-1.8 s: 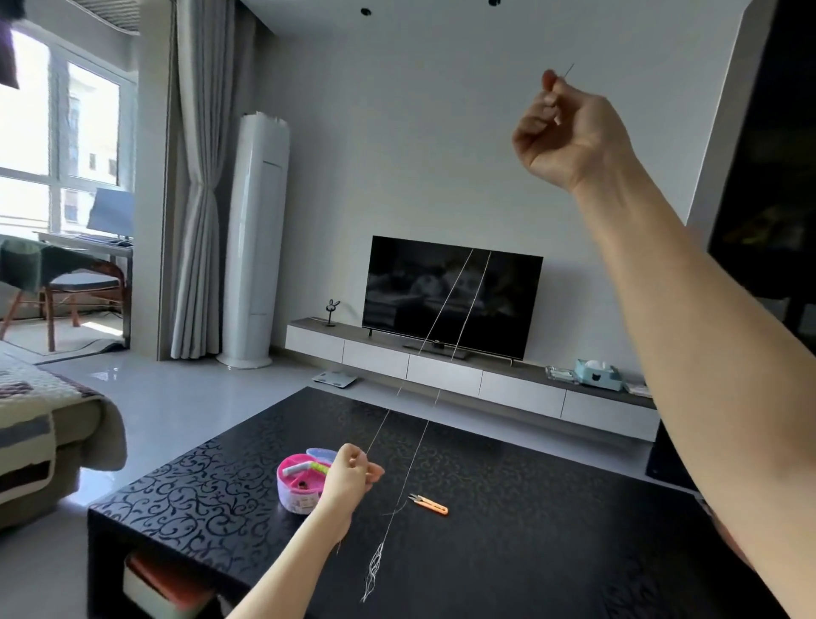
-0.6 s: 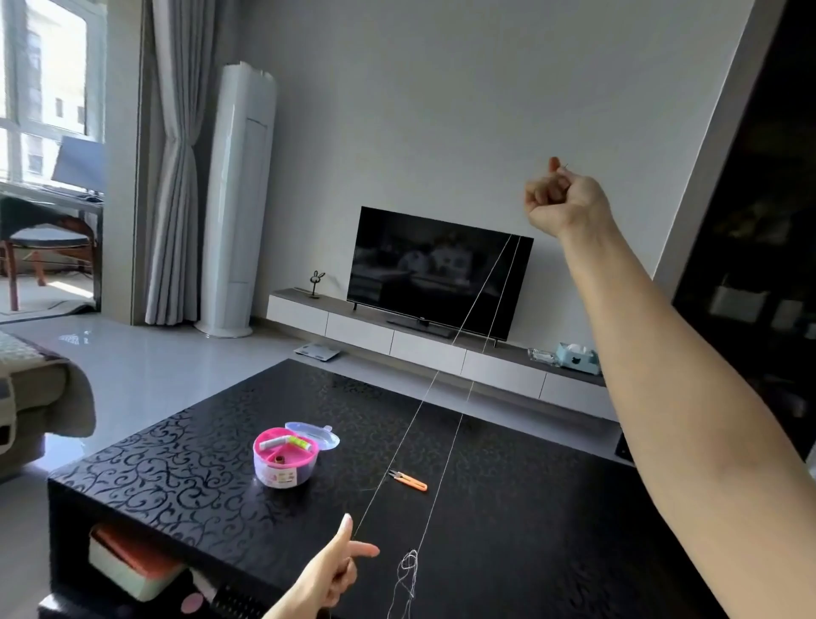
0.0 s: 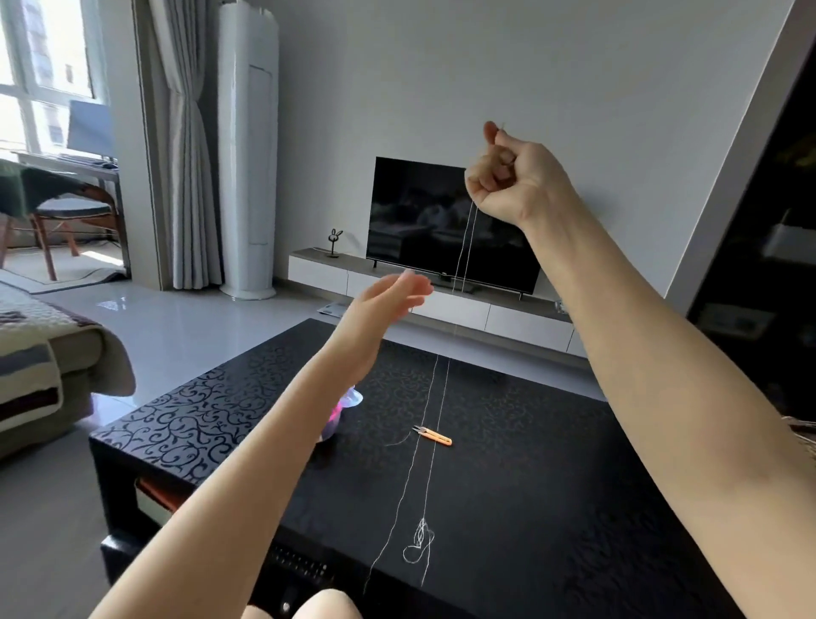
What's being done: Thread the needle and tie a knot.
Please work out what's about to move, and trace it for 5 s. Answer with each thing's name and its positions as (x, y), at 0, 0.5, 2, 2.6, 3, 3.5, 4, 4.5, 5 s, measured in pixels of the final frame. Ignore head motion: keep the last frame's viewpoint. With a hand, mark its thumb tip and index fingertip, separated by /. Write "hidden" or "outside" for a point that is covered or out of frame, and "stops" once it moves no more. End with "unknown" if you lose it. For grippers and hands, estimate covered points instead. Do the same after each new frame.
sewing needle: (501, 128) (513, 190) (496, 476) stops
white thread: (440, 402) (411, 438) (364, 527) (363, 519) (393, 509) (418, 497) (392, 506) (377, 529) (383, 529)
left hand: (420, 275)/(434, 286) (439, 375)/(451, 389) (370, 450)/(358, 436) (337, 580)/(325, 574) (329, 552)/(331, 569) (340, 429)/(337, 446) (382, 445)/(377, 470) (376, 453)/(372, 480) (345, 459)/(344, 484)
right hand: (484, 139)/(483, 132) (497, 198)/(499, 194) (424, 568)/(418, 564) (418, 552)/(422, 560) (446, 484)/(433, 490) (451, 410)/(458, 420) (392, 418)/(393, 378) (369, 455)/(369, 428) (394, 456)/(388, 430)

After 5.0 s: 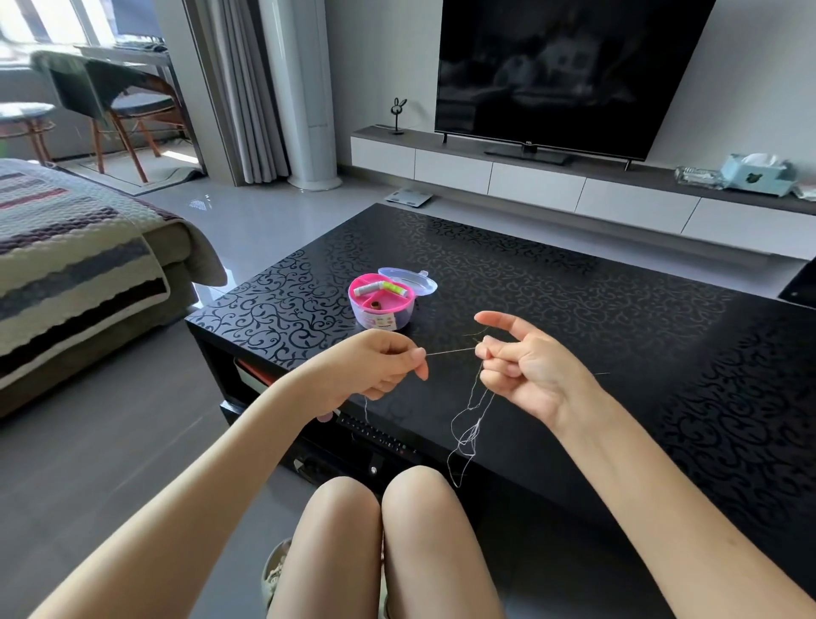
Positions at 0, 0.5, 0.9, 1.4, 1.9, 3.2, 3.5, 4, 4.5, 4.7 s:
white thread: (469, 428) (491, 418) (500, 424) (484, 456) (481, 455) (490, 457) (488, 456) (490, 456) (456, 468) (474, 472)
left hand: (423, 352)/(423, 378) (372, 373)/(376, 396) (394, 361)/(399, 381) (436, 371)/(443, 399) (447, 360)/(447, 392) (444, 378)/(457, 405) (451, 379)/(464, 408) (461, 379)/(458, 412) (460, 389)/(443, 421) (450, 386)/(429, 417)
right hand: (480, 350)/(473, 320) (502, 342)/(501, 312) (476, 353)/(470, 309) (448, 372)/(441, 310) (439, 372)/(438, 306) (452, 389)/(459, 402) (451, 385)/(456, 401) (451, 383)/(461, 397) (455, 371)/(426, 369) (440, 399)/(429, 405)

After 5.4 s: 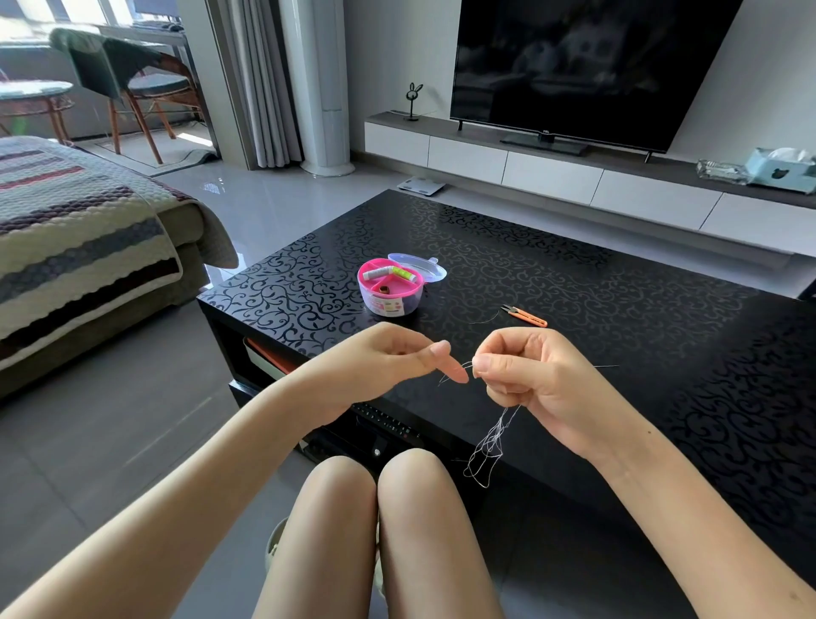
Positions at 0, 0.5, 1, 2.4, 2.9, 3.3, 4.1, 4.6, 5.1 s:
white thread: (488, 447) (489, 446) (491, 445) (498, 434) (509, 438) (522, 433) (450, 299) (460, 316) (492, 346)
left hand: (448, 344)/(463, 378) (478, 374)/(477, 403) (474, 393)/(453, 396) (471, 371)/(429, 371) (490, 382)/(447, 369) (460, 364)/(437, 338) (433, 167)/(446, 175) (277, 147)/(281, 142) (232, 255)/(238, 242)
right hand: (471, 365)/(479, 382) (474, 365)/(483, 380) (468, 359)/(476, 377) (457, 372)/(464, 390) (464, 373)/(470, 388) (493, 364)/(501, 384) (467, 307)/(407, 346) (532, 350)/(519, 407) (642, 335)/(652, 373)

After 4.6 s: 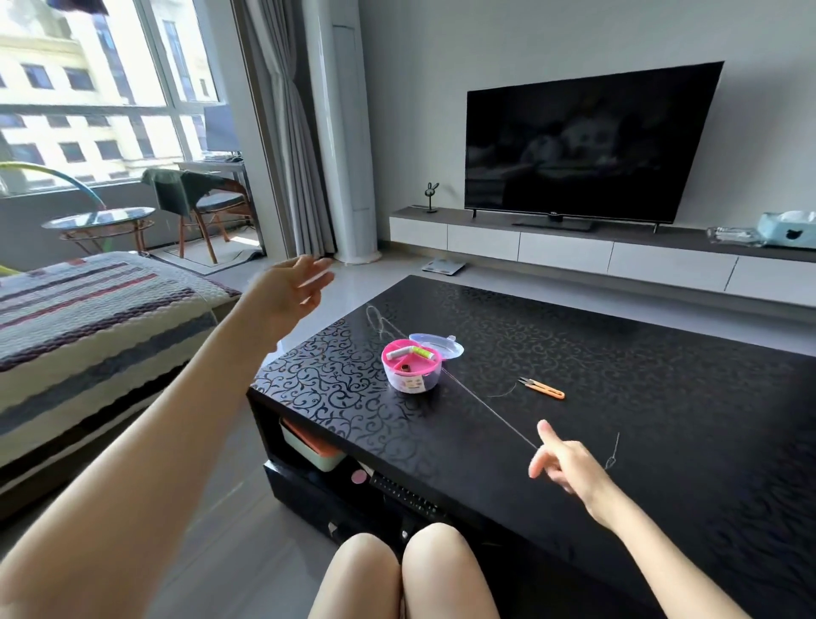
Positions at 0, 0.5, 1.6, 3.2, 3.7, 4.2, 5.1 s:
sewing needle: (617, 444) (617, 444) (617, 444) (617, 444) hidden hidden (398, 228)
white thread: (465, 389) (500, 416) (382, 339) (433, 432) (431, 422) (458, 472) (418, 332)
left hand: (314, 264)/(316, 261) (276, 345)/(281, 334) (353, 275)/(356, 269) (316, 255)/(320, 249) unknown
right hand: (539, 420)/(533, 477) (646, 401)/(661, 439) (389, 405)/(411, 359) (395, 330)/(383, 361) (506, 403)/(513, 436) (401, 386)/(420, 422) (470, 364)/(419, 403)

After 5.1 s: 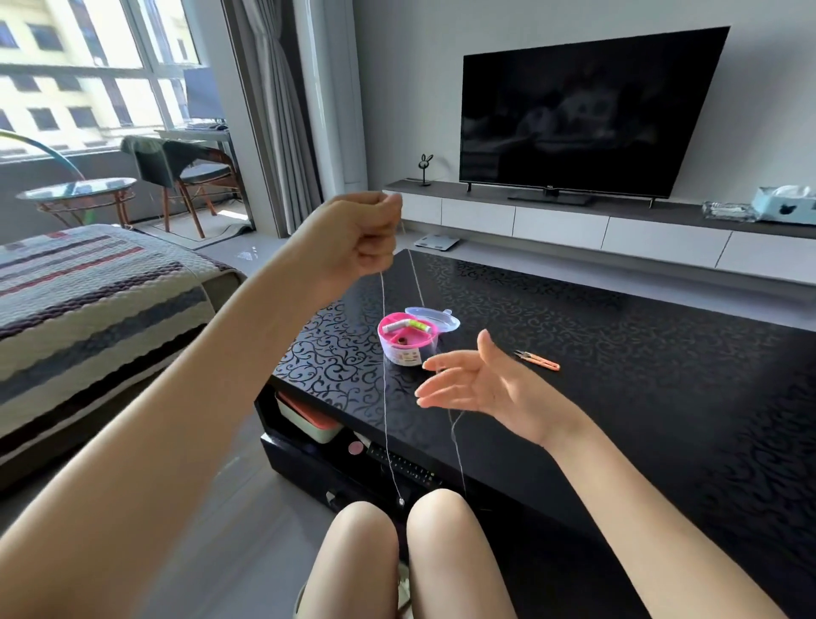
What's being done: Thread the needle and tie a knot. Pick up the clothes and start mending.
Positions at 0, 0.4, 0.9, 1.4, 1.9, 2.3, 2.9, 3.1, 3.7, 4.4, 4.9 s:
sewing needle: (396, 194) (333, 226) (263, 262) (201, 293) (375, 253) (489, 226) (192, 364) outside outside outside outside
white thread: (421, 300) (398, 326) (443, 369) (423, 363) (460, 309) (383, 382) (296, 497) (160, 519) outside outside outside
left hand: (402, 210)/(380, 222) (361, 132)/(337, 144) (239, 222)/(228, 229) (217, 310)/(212, 314) (245, 349)/(245, 362) (204, 370)/(199, 386) outside outside unknown
right hand: (473, 332)/(420, 373) (412, 435)/(398, 439) (514, 424)/(502, 421) (580, 403)/(581, 411) (600, 290)/(596, 289) (490, 229)/(486, 240) (195, 346)/(180, 348) (41, 449)/(28, 462) outside outside outside

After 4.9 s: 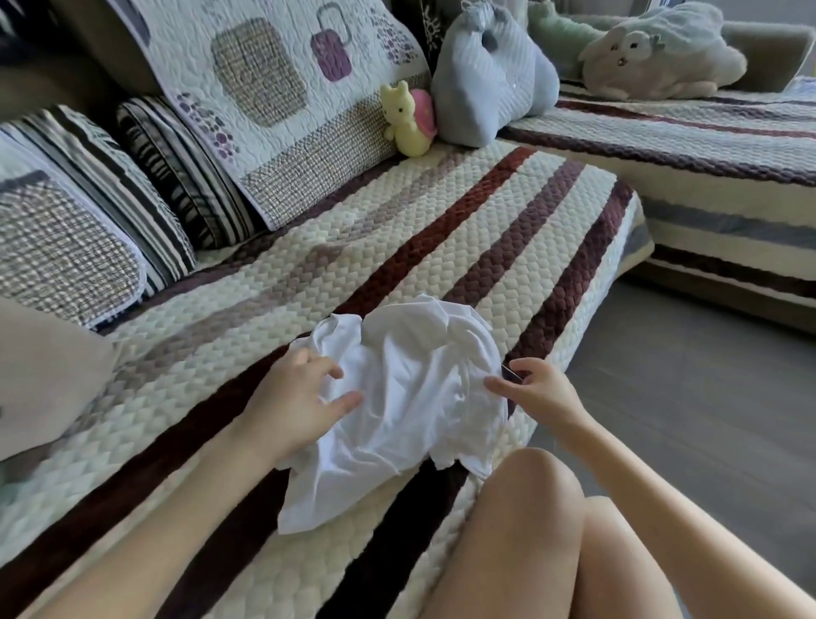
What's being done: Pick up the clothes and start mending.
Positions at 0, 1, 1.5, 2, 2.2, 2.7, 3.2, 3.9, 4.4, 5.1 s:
sewing needle: (513, 373) (698, 288) outside outside outside hidden hidden outside outside hidden
white thread: (673, 436) (672, 401) outside hidden hidden hidden hidden hidden hidden hidden
white garment: (389, 402) (425, 375) hidden hidden hidden hidden outside outside outside outside
left hand: (365, 392)/(348, 368) (379, 318)/(368, 322) outside/(767, 205) outside outside/(747, 561) outside/(719, 618) (684, 590)/(687, 590) outside outside outside
right hand: (481, 375)/(499, 371) (687, 292)/(701, 283) outside outside outside outside outside outside outside outside

